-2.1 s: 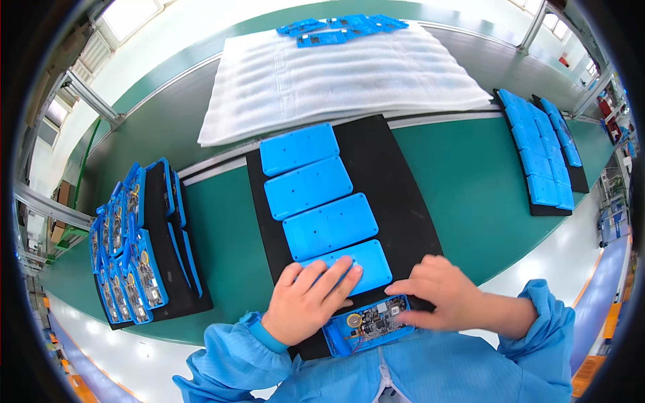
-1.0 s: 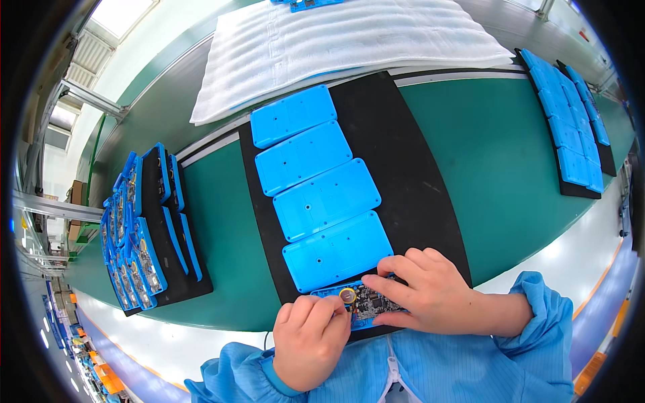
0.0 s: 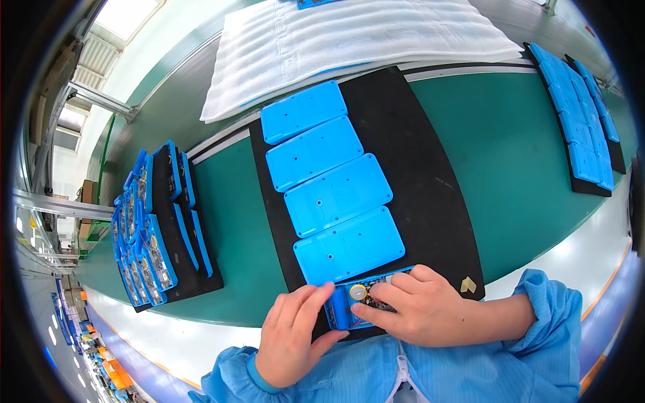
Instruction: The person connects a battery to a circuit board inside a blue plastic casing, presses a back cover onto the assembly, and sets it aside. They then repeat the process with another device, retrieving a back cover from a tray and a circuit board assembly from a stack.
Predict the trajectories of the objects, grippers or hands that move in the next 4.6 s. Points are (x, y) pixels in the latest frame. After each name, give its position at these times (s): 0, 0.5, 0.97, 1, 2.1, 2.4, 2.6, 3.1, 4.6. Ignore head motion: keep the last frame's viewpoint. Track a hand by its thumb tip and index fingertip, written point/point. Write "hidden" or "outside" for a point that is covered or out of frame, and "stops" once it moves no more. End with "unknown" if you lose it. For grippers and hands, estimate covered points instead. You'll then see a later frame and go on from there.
blue plastic back cover: (319, 2) hidden hidden hidden hidden hidden hidden hidden (303, 4)
left hand: (341, 337)/(333, 293) (349, 343)/(340, 313) (350, 327)/(342, 287) (349, 329)/(342, 287) (339, 327)/(315, 294) (339, 330)/(321, 296) (344, 329)/(332, 294) (345, 332)/(340, 295) (345, 331)/(331, 303)
right hand: (380, 318)/(359, 310) (369, 325)/(354, 291) (373, 315)/(359, 302) (378, 313)/(364, 302) (376, 320)/(373, 313) (373, 318)/(368, 312) (377, 319)/(365, 312) (377, 320)/(367, 314) (346, 9)/(341, 4)

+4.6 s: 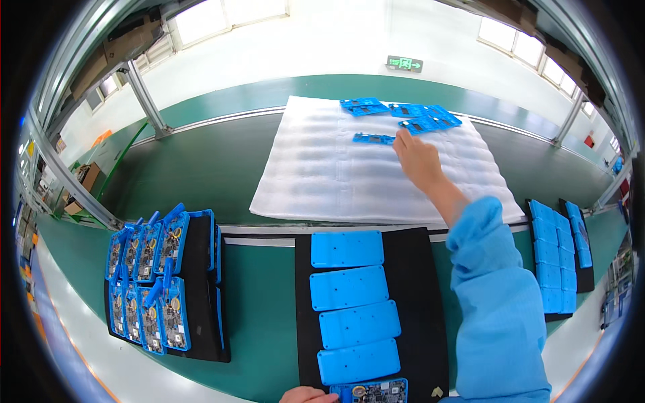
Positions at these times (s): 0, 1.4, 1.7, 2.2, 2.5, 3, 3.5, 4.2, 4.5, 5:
blue casing with circuit board: (370, 394) (370, 394) (373, 400) hidden hidden hidden outside outside outside (368, 399)
blue plastic back cover: (375, 139) (438, 358) (371, 390) (367, 389) (367, 392) (365, 389) outside (360, 394) (363, 400) (361, 388)
left hand: outside/(333, 393) (327, 402)/(322, 386) (315, 400)/(312, 384) outside/(346, 385) outside/(347, 382) outside/(345, 381) outside/(351, 402) outside/(347, 394) outside outside/(376, 387)
right hand: (402, 152)/(400, 145) outside/(416, 362) outside/(392, 375) outside/(390, 374) outside/(392, 373) outside/(398, 369) outside/(386, 394) outside/(392, 394) (397, 390)/(401, 391) (435, 378)/(431, 367)

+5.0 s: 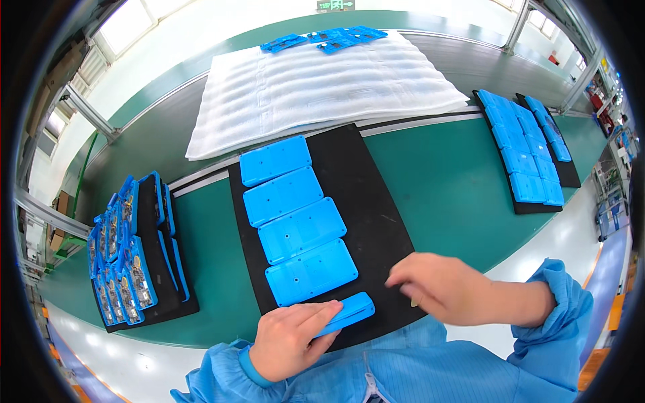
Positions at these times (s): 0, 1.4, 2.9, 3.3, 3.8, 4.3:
blue plastic back cover: (334, 313) (340, 311) (331, 311) (322, 309) (370, 328) (497, 228)
black foam tray of closed blue devices: (321, 231) (321, 231) (321, 231) (325, 233) (366, 235) (497, 163)
left hand: (335, 331)/(339, 304) (334, 332)/(324, 311) (325, 342)/(330, 327) (250, 303)/(244, 281) (298, 306)/(297, 295) (458, 196)/(433, 193)
right hand: (405, 284)/(396, 270) (371, 306)/(366, 302) (366, 321)/(377, 299) (381, 201)/(390, 198) (425, 207)/(425, 205) (523, 145)/(523, 152)

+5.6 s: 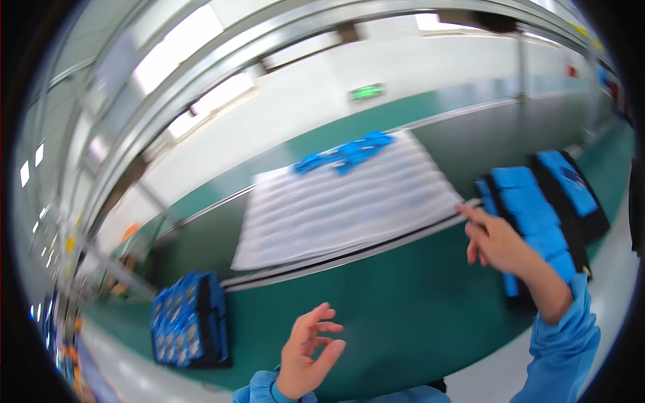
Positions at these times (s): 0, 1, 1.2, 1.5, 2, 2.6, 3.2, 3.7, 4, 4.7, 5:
black foam tray of open blue devices: (182, 322) (191, 325) (183, 324) (230, 324) (342, 330) (334, 342) (337, 327) stops
blue cylindrical battery: hidden (196, 271) (179, 276) (198, 270) (284, 311) (269, 320) (275, 320) stops
left hand: (341, 346)/(324, 305) (156, 336)/(165, 340) (148, 340)/(156, 344) (194, 374)/(198, 364) outside outside (291, 307)/(291, 303) (289, 312)/(292, 307) (286, 313)/(292, 307) (291, 309)/(289, 307) (291, 309)/(288, 307)
right hand: (468, 228)/(454, 232) (223, 292)/(229, 293) (221, 287)/(230, 285) (282, 251)/(290, 244) (340, 257)/(342, 247) (323, 276)/(324, 267) (310, 303)/(305, 292) (310, 303)/(306, 293) (311, 303)/(305, 294) (315, 305)/(309, 300) (313, 303)/(309, 298)

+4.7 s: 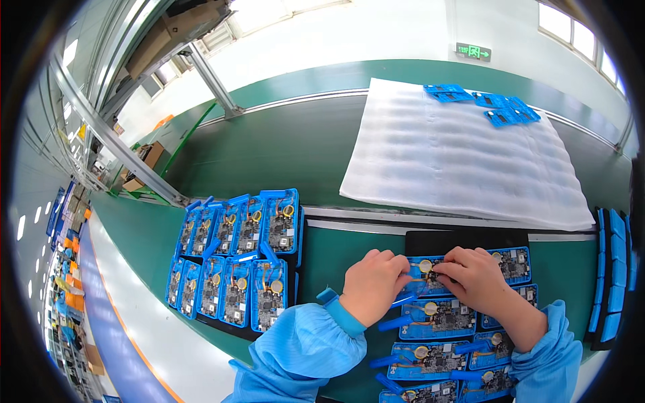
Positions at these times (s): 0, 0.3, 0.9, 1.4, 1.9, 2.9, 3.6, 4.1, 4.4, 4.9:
blue cylindrical battery: (403, 300) (403, 300) (404, 294) (401, 262) stops
left hand: (406, 278)/(403, 274) (405, 278)/(402, 273) (389, 309)/(394, 292) (394, 261)/(390, 250) (394, 258)/(389, 248) (395, 258)/(391, 248) (397, 257)/(393, 248) (393, 257)/(391, 248) (393, 259)/(390, 250) (395, 262)/(392, 251)
right hand: (441, 279)/(438, 272) (441, 277)/(440, 269) (435, 283)/(429, 278) (424, 288)/(418, 282) (429, 291)/(421, 288) (430, 289)/(420, 290) (423, 294)/(427, 289) (423, 293)/(423, 287) (431, 290)/(427, 285) (424, 285)/(431, 277)

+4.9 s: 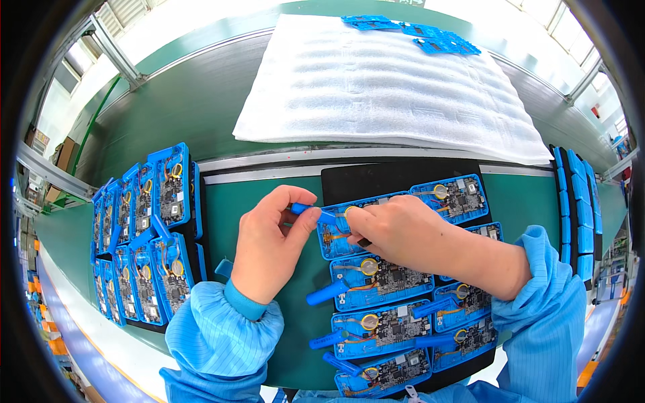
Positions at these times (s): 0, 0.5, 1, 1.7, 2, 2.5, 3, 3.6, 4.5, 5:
blue cylindrical battery: (313, 214) (329, 218) (345, 204) (336, 207) (328, 222) (324, 223) (321, 229) (332, 234) (335, 234) (336, 238)
left hand: (315, 214)/(309, 201) (327, 218)/(316, 205) (299, 265)/(326, 240) (346, 213)/(334, 207) (332, 214)/(322, 202) (329, 224)/(322, 202) (324, 218)/(314, 203) (332, 226)/(324, 211) (331, 245)/(335, 212) (303, 269)/(324, 240)
right hand: (360, 238)/(366, 227) (343, 231)/(354, 207) (353, 221)/(356, 210) (345, 233)/(351, 223) (360, 235)/(364, 228) (355, 235)/(361, 228) (355, 233)/(362, 227) (364, 241)/(369, 239) (365, 239)/(366, 235) (365, 237)/(337, 229)

